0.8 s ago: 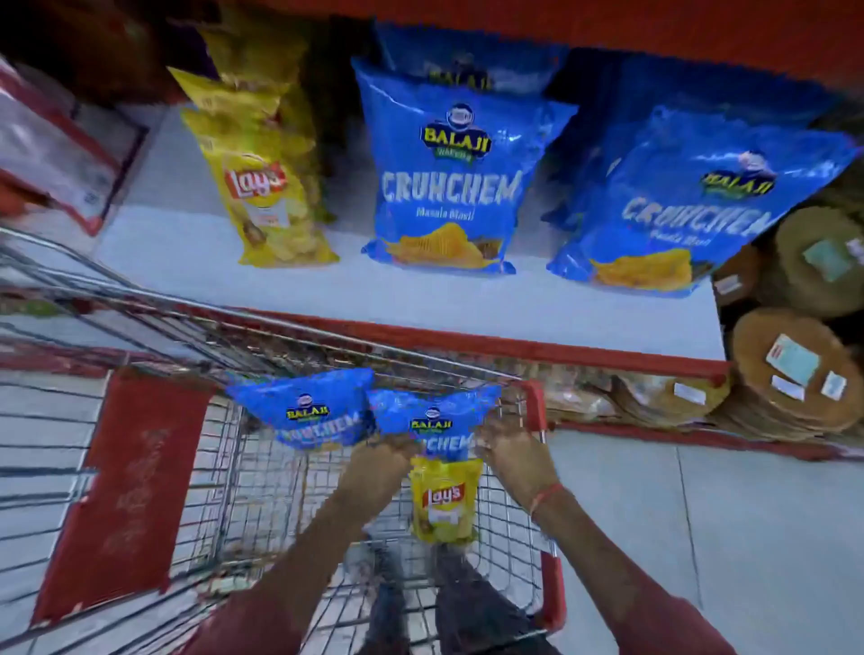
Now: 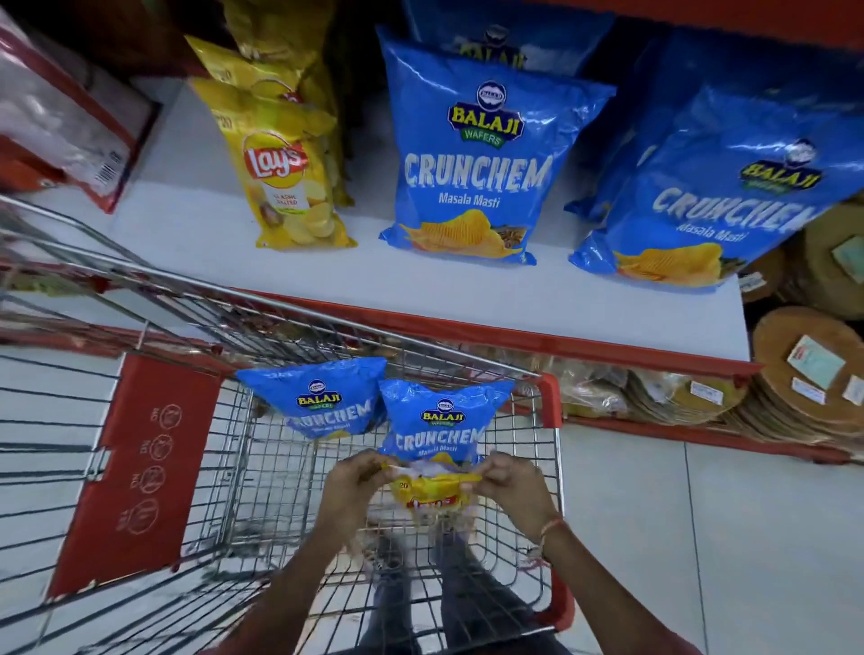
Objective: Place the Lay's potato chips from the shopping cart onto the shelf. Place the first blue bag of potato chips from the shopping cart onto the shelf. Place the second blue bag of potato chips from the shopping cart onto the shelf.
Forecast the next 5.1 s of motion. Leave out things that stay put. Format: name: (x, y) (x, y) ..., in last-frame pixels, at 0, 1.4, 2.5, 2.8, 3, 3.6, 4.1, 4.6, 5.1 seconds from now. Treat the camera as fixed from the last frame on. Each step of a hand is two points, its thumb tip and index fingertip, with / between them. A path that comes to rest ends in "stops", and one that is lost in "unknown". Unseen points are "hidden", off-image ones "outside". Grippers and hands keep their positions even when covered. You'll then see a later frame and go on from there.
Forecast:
yellow Lay's chip bag: (435, 489) (296, 227) stops
blue Balaji Crunchem chip bag: (440, 420) (440, 420) (439, 431) (431, 433) (434, 417) (534, 251) (523, 262) stops
left hand: (396, 475)/(398, 470) (217, 177)/(210, 159) (396, 401)/(397, 398) (361, 406)/(375, 399) (360, 374)/(367, 370) (435, 132)/(436, 120) (453, 170)/(447, 152) (316, 337)/(315, 317) (270, 383)/(273, 358)
right hand: (465, 493)/(474, 484) (350, 197)/(359, 179) (484, 399)/(481, 399) (491, 405)/(482, 407) (511, 384)/(505, 381) (701, 157)/(703, 151) (639, 190)/(647, 171) (427, 328)/(427, 309) (374, 378)/(360, 341)

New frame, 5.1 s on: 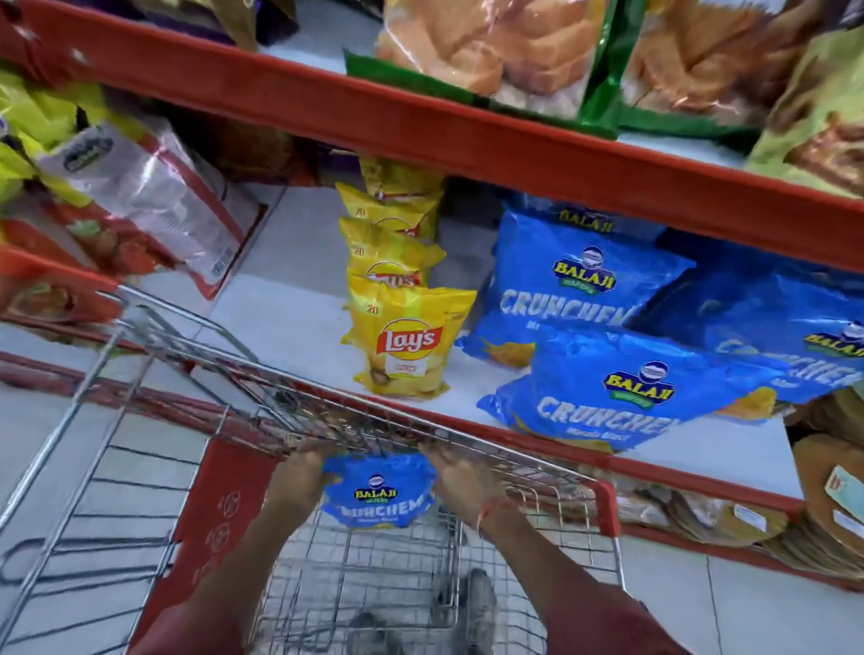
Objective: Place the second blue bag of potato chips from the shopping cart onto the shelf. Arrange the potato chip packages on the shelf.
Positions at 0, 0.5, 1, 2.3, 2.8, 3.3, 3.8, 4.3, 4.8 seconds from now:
yellow Lay's chip bag: (408, 339) (408, 339) (408, 339) (408, 339) (408, 339) (376, 339) stops
blue Balaji Crunchem chip bag: (621, 392) (621, 392) (621, 392) (621, 392) (621, 392) (621, 392) (621, 392) (615, 405) (570, 391)
blue Balaji Crunchem chip bag: (378, 492) (383, 524) (516, 550) (859, 455) stops
left hand: (337, 477)/(340, 450) (332, 500)/(339, 503) (449, 485)/(457, 495) outside/(827, 350) (392, 304)/(386, 265) (313, 267)/(318, 272) (457, 295)/(437, 241) (564, 311)/(566, 305) (535, 303)/(524, 274)
right hand: (437, 480)/(424, 439) (447, 504)/(445, 503) (631, 524)/(635, 530) outside (518, 297)/(514, 270) (448, 278)/(437, 288) (536, 315)/(555, 258) (744, 359)/(725, 346) (690, 361)/(686, 317)

